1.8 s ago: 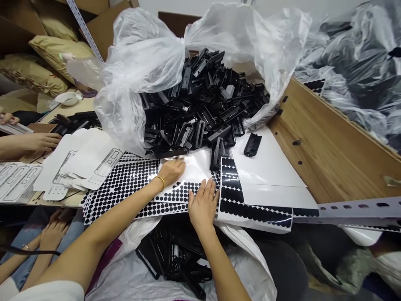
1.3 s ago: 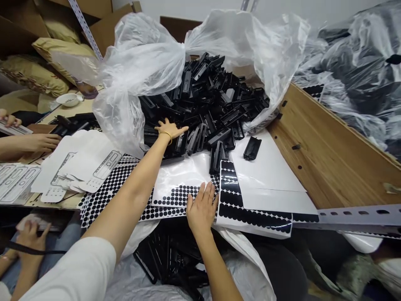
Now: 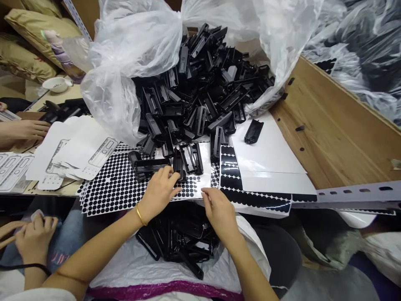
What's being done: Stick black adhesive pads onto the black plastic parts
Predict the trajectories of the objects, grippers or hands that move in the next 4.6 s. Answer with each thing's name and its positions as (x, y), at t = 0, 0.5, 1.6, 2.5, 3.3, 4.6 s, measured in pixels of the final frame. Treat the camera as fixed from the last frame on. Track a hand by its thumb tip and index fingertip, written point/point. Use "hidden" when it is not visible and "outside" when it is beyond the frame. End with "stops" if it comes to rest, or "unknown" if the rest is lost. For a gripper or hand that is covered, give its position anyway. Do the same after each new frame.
black plastic part: (179, 166) (173, 176) (192, 200) (214, 188) (199, 200) (194, 204)
left hand: (178, 181)/(178, 177) (171, 180)/(168, 184) (192, 197)/(192, 199) (217, 175)/(215, 183) (197, 190)/(201, 188) (198, 190)/(204, 194)
right hand: (205, 192)/(200, 191) (198, 190)/(196, 194) (197, 203)/(197, 210) (231, 205)/(226, 207) (226, 202)/(228, 208) (221, 194)/(219, 191)

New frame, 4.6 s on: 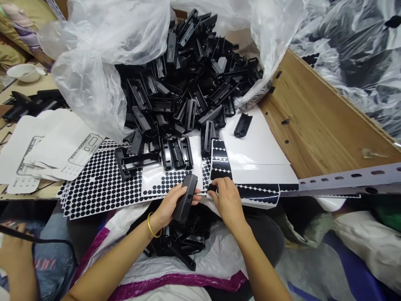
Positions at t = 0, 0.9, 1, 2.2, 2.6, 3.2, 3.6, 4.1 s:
black plastic part: (185, 198) (191, 191) (191, 192) (188, 190) (187, 195) hidden hidden hidden
black plastic part: (187, 153) (187, 153) (187, 153) (187, 153) (187, 153) (187, 153) (192, 139) (183, 197)
left hand: (189, 185)/(195, 188) (190, 193)/(195, 184) (189, 193)/(195, 185) (190, 200)/(195, 184) (186, 210)/(192, 187) (191, 179)/(189, 181) (190, 148)/(187, 152) (183, 187)/(184, 188)
right hand: (212, 187)/(210, 184) (195, 199)/(200, 202) (194, 200)/(199, 202) (191, 197)/(191, 201) (198, 202)/(197, 203) (214, 192)/(213, 194) (191, 178)/(189, 176) (189, 192)/(189, 197)

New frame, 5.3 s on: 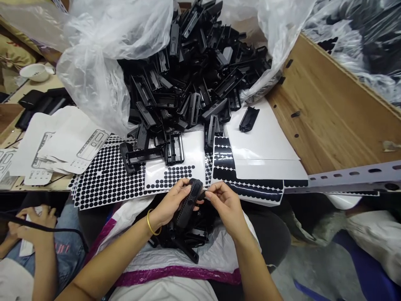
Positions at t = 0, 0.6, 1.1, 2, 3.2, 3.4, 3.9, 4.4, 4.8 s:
sheet of oblong black adhesive pads: (243, 185) (243, 185) (243, 185) (244, 186) (253, 181) (254, 181) (253, 182) stops
left hand: (195, 185)/(194, 186) (193, 187)/(192, 185) (195, 197)/(193, 182) (212, 201)/(214, 182) (223, 173)/(229, 176) (222, 173)/(228, 176) (222, 188)/(228, 169) (229, 199)/(232, 166) (227, 196)/(229, 162)
right hand: (207, 190)/(210, 193) (198, 188)/(201, 191) (196, 189)/(198, 193) (234, 190)/(237, 185) (260, 180)/(254, 180) (267, 183)/(262, 182) (272, 187)/(275, 176) (267, 189)/(285, 175) (270, 201)/(297, 192)

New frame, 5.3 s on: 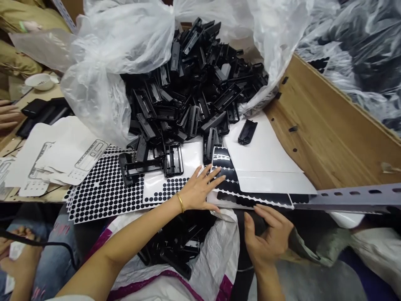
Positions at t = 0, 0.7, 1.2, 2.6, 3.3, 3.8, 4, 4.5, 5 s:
black plastic part: (177, 160) (173, 175) (184, 203) (190, 217) (187, 223) (184, 217) hidden hidden hidden
black plastic part: (169, 161) (169, 161) (169, 161) (169, 161) (169, 161) (169, 161) (169, 161) (182, 171) (189, 208)
left hand: (222, 214)/(225, 178) (174, 171)/(172, 180) (183, 191)/(184, 192) (193, 203)/(196, 196) (195, 209)/(196, 199) (192, 213)/(193, 201) (186, 214)/(189, 207) (176, 171)/(173, 176) (186, 203)/(186, 209)
right hand: (246, 210)/(253, 207) (188, 189)/(189, 189) (189, 199)/(188, 205) (205, 200)/(206, 206) (200, 202)/(201, 208) (198, 203)/(199, 202) (202, 200)/(201, 199) (187, 200)/(188, 204) (195, 205)/(195, 209)

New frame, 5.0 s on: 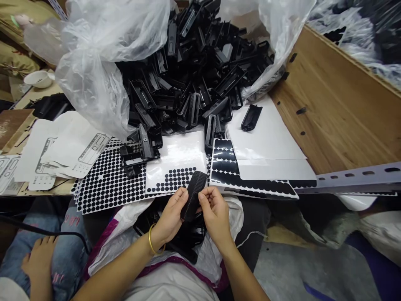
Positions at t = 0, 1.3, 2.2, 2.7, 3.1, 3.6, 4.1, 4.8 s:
black plastic part: (194, 196) (191, 193) (194, 188) (194, 188) (194, 187) (191, 187) hidden hidden
black plastic part: (145, 142) (145, 142) (145, 142) (145, 142) (145, 142) (145, 142) (144, 139) (190, 183)
left hand: (190, 190)/(190, 197) (194, 187)/(193, 191) (192, 192)/(195, 182) (193, 193)/(197, 184) (197, 201)/(195, 181) (193, 200)/(194, 183) (153, 149)/(141, 134) (184, 181)/(185, 189)
right hand: (199, 192)/(199, 196) (232, 190)/(229, 188) (196, 195)/(198, 202) (196, 195)/(197, 201) (196, 196)/(196, 200) (199, 194)/(204, 183) (195, 191)/(192, 186) (195, 187)/(195, 191)

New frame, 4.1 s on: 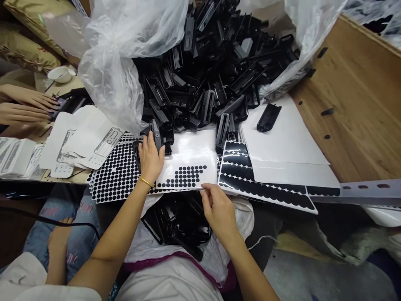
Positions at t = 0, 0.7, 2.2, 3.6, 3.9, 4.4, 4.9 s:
black plastic part: (156, 135) (202, 182) (203, 201) (209, 209) (205, 213) (204, 213) (202, 210)
left hand: (165, 146)/(153, 131) (195, 179)/(195, 187) (205, 192)/(206, 187) (213, 194)/(215, 189) (208, 198)/(209, 190) (208, 197)/(207, 189) (212, 201)/(206, 189)
right hand: (205, 190)/(202, 185) (205, 186)/(205, 190) (240, 198)/(232, 203) (231, 196)/(231, 202) (217, 193)/(219, 199) (214, 192)/(214, 197) (212, 192)/(212, 196)

